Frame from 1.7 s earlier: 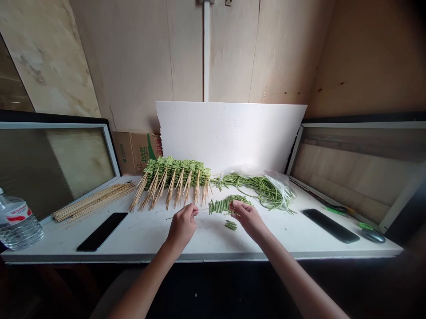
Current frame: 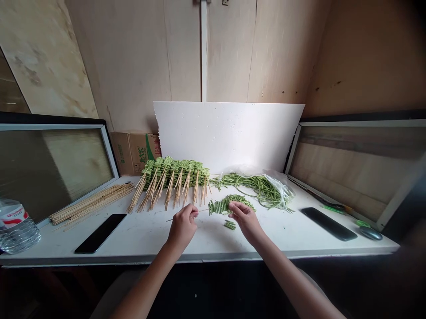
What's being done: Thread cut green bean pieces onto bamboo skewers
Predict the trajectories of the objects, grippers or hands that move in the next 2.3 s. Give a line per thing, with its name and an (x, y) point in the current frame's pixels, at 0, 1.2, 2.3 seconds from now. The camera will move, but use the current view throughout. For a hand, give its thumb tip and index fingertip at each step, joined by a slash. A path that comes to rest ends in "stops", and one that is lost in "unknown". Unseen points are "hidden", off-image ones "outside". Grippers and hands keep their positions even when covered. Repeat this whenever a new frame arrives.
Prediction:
bamboo skewer loaded with green beans: (206, 210) (204, 209) (197, 233)
left hand: (190, 216)/(197, 216) (186, 215)/(193, 216) (201, 230)/(206, 234)
right hand: (231, 206)/(229, 204) (235, 200)/(229, 203) (221, 236)/(208, 236)

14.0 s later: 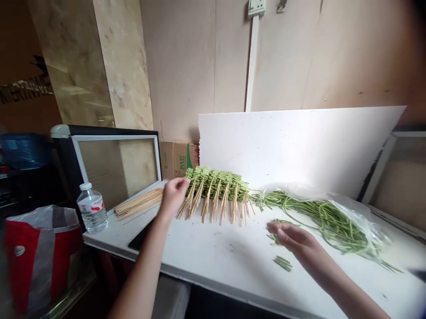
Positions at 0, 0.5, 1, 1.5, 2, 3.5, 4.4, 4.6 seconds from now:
thin bamboo skewer: (187, 181) (248, 225) (263, 237) (260, 221) (261, 222) (258, 225) stops
cut green bean piece: (277, 229) (271, 232) (265, 235) (320, 217) (318, 218) (321, 225) stops
left hand: (189, 180)/(189, 182) (249, 222)/(249, 224) (268, 243)/(268, 249) (247, 223)/(252, 227) (245, 223)/(251, 227) (234, 226)/(246, 229) (227, 227)/(244, 227) (227, 226)/(244, 227)
right hand: (276, 228)/(270, 229) (284, 222)/(277, 216) (270, 236)/(265, 232) (325, 217)/(317, 212) (334, 216)/(323, 214) (328, 223)/(318, 224) (329, 225)/(316, 222) (328, 225)/(315, 222)

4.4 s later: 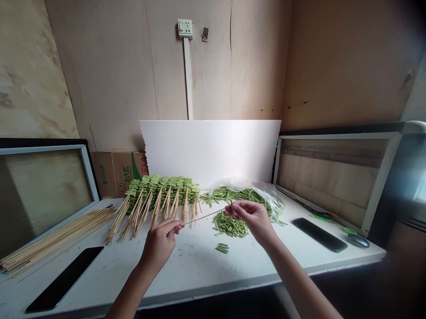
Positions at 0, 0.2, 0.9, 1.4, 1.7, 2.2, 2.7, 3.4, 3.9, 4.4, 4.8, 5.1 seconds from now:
thin bamboo skewer: (194, 221) (194, 221) (193, 219) (195, 216) (194, 220) (195, 223) (196, 221) (201, 223) (200, 227) (191, 221) stops
cut green bean piece: (231, 207) (230, 207) (231, 205) (233, 203) (231, 205) (229, 207) (230, 206) (217, 214) (213, 219) (206, 211) stops
left hand: (168, 232)/(184, 227) (168, 231)/(183, 227) (169, 229)/(182, 225) (180, 225)/(185, 224) (177, 226)/(184, 227) (173, 234)/(185, 233) (182, 227)/(188, 230) (189, 228)/(193, 230) (188, 234)/(192, 242) (183, 225)/(186, 232) stops
right hand: (234, 206)/(230, 206) (233, 206)/(229, 206) (233, 205)/(229, 204) (235, 202)/(231, 202) (233, 204)/(229, 203) (230, 207)/(229, 207) (231, 206)/(228, 206) (218, 214)/(217, 215) (215, 220)/(213, 220) (220, 245)/(221, 245) (224, 245)/(219, 244) (224, 245)/(221, 247)

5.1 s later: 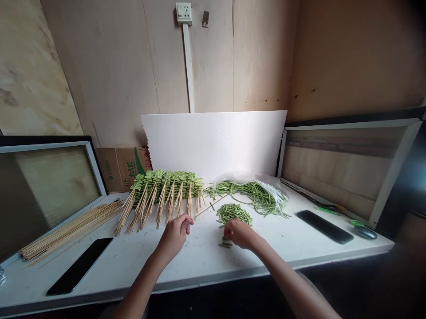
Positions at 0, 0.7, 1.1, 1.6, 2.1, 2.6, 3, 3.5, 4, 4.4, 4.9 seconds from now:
cut green bean piece: (226, 236) (235, 198) (234, 198) (232, 201) (233, 199) (232, 200) (231, 202) (231, 203) (231, 201) (230, 201) (220, 211)
right hand: (228, 237)/(225, 239) (239, 194)/(234, 196) (237, 198)/(233, 196) (234, 200)/(231, 200) (236, 198)/(232, 197) (234, 200)/(231, 198) (233, 201)/(230, 200) (233, 202)/(230, 201) (232, 200)/(229, 200) (232, 201)/(228, 201) (220, 210)/(218, 211)

